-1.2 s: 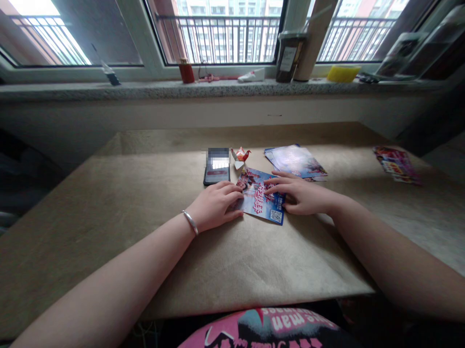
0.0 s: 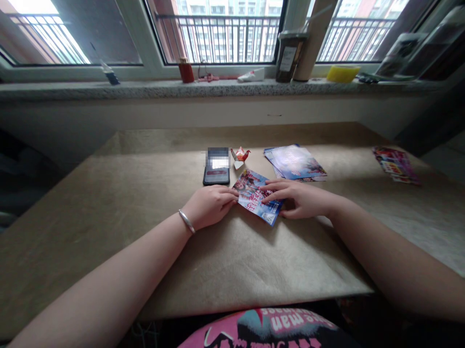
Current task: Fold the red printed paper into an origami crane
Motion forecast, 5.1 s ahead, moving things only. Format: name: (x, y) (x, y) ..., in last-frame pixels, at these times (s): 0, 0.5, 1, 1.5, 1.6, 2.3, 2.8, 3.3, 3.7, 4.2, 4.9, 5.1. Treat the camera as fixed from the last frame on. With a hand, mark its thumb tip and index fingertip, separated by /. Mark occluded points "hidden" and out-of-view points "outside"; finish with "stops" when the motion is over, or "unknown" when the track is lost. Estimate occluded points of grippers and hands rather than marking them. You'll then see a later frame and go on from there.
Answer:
red and blue printed paper: (258, 197) (258, 199) (257, 195) (258, 200) (258, 200) (257, 205) (256, 206) (254, 207) stops
left hand: (236, 202)/(240, 203) (238, 206)/(246, 201) (240, 208)/(247, 206) (242, 216)/(252, 204) (243, 216)/(252, 203) (238, 209)/(254, 201) (248, 218)/(258, 205) (245, 213)/(253, 203) (244, 206)/(252, 200) (245, 208)/(250, 202) (249, 208)/(245, 199) (248, 208)/(247, 193)
right hand: (281, 211)/(262, 204) (277, 210)/(263, 211) (277, 208)/(270, 212) (278, 195)/(278, 202) (278, 194)/(280, 202) (265, 190)/(265, 192) (262, 193)/(260, 194) (260, 203)/(248, 197) (259, 201)/(246, 195) stops

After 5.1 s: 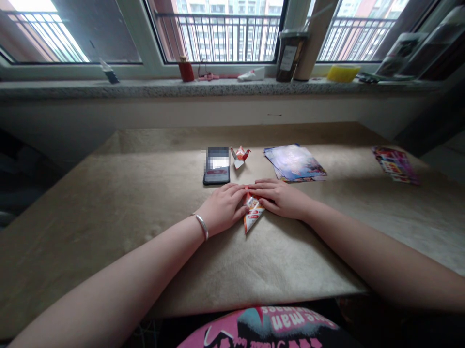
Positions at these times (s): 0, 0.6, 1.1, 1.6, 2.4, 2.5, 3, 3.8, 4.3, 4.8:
left hand: (250, 208)/(248, 193) (253, 210)/(251, 195) (252, 208)/(251, 195) (252, 211)/(260, 196) (253, 209)/(259, 198) (253, 210)/(258, 198) (253, 211)/(261, 201) (256, 215)/(263, 200) stops
right hand: (260, 201)/(246, 195) (259, 199)/(256, 200) (259, 199)/(257, 202) (265, 200)/(260, 203) (275, 206)/(271, 211) (276, 206)/(270, 211) (276, 207)/(271, 212) (276, 206)/(273, 211) (281, 199)/(277, 203) (286, 193)/(284, 195)

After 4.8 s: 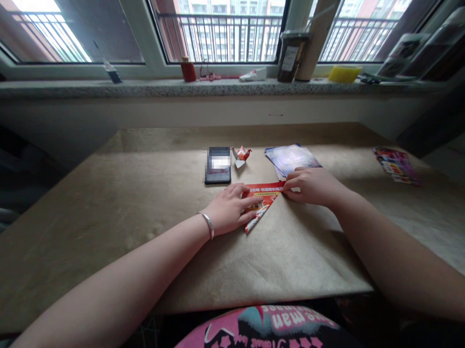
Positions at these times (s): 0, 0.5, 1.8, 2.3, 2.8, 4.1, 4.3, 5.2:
red and blue printed paper: (262, 198) (261, 199) (261, 197) (262, 195) (257, 188) stops
left hand: (258, 214)/(263, 200) (258, 214)/(263, 200) (256, 211)/(263, 199) (253, 228)/(269, 212) (245, 201)/(249, 203) (251, 208)/(258, 200) (250, 208)/(259, 199) (245, 206)/(252, 200)
right hand: (287, 192)/(285, 194) (291, 187)/(289, 189) (276, 198)/(272, 199) (278, 195)/(277, 197) (276, 196)/(271, 200) (270, 200)/(257, 201) stops

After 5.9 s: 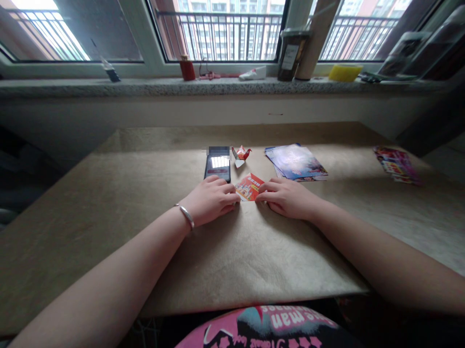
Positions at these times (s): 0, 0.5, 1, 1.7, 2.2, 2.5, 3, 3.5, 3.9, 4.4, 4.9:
left hand: (235, 206)/(237, 201) (231, 203)/(232, 204) (223, 201)/(224, 206) (216, 201)/(218, 207) (218, 200)/(219, 204) (227, 205)/(232, 206) (222, 202)/(223, 206) (230, 202)/(233, 197) (234, 199)/(230, 202) (243, 197)/(239, 196) (241, 197)/(237, 197)
right hand: (268, 201)/(258, 202) (269, 202)/(257, 203) (270, 202)/(257, 203) (271, 201)/(258, 203) (270, 201)/(259, 203) (271, 200)/(261, 203) (275, 199)/(265, 203) (267, 198)/(257, 197) (258, 199)/(254, 198) (256, 194)/(256, 196) (261, 193)/(261, 197)

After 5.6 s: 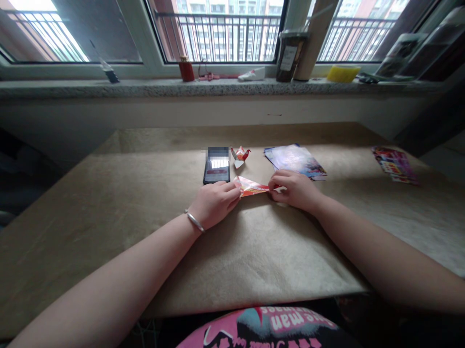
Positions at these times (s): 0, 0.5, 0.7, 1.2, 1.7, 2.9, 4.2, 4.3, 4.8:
red and blue printed paper: (249, 188) (250, 188) (249, 188) (249, 188) (248, 186) (249, 189) (246, 204) (246, 203) (251, 197)
left hand: (240, 197)/(235, 199) (239, 196)/(234, 199) (238, 196)/(233, 199) (243, 199)/(238, 200) (244, 196)/(245, 198) (236, 195)/(231, 198) (236, 201)/(238, 195) stops
right hand: (272, 191)/(272, 193) (283, 187)/(282, 189) (286, 185)/(285, 187) (260, 196)/(261, 198) (255, 197)/(258, 198) (262, 196)/(263, 200) (261, 200)/(259, 202) (260, 199)/(258, 202) (262, 194)/(258, 191)

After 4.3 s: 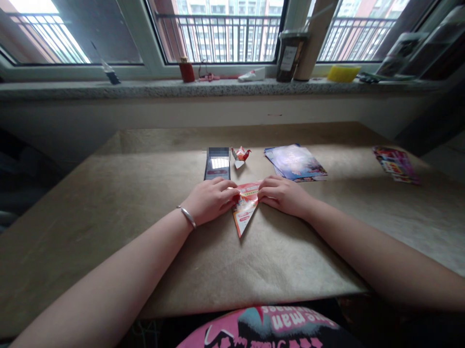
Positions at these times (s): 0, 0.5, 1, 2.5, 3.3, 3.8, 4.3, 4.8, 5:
red and blue printed paper: (246, 203) (251, 197) (251, 194) (247, 191) (258, 194) (261, 190) (262, 195) (261, 196) (259, 199)
left hand: (236, 201)/(239, 195) (235, 203)/(238, 197) (232, 201)/(239, 195) (240, 201)/(238, 203) (241, 209)/(241, 207) (242, 211)/(245, 206) (241, 209)/(237, 209) (239, 206)/(239, 208) (235, 205)/(236, 205)
right hand: (260, 199)/(258, 201) (262, 194)/(258, 191) (260, 208)/(256, 189) (251, 209)/(252, 207) (265, 188)/(271, 192) (276, 180)/(286, 185) (280, 184)/(288, 189) (277, 188)/(277, 188) (271, 194)/(262, 198)

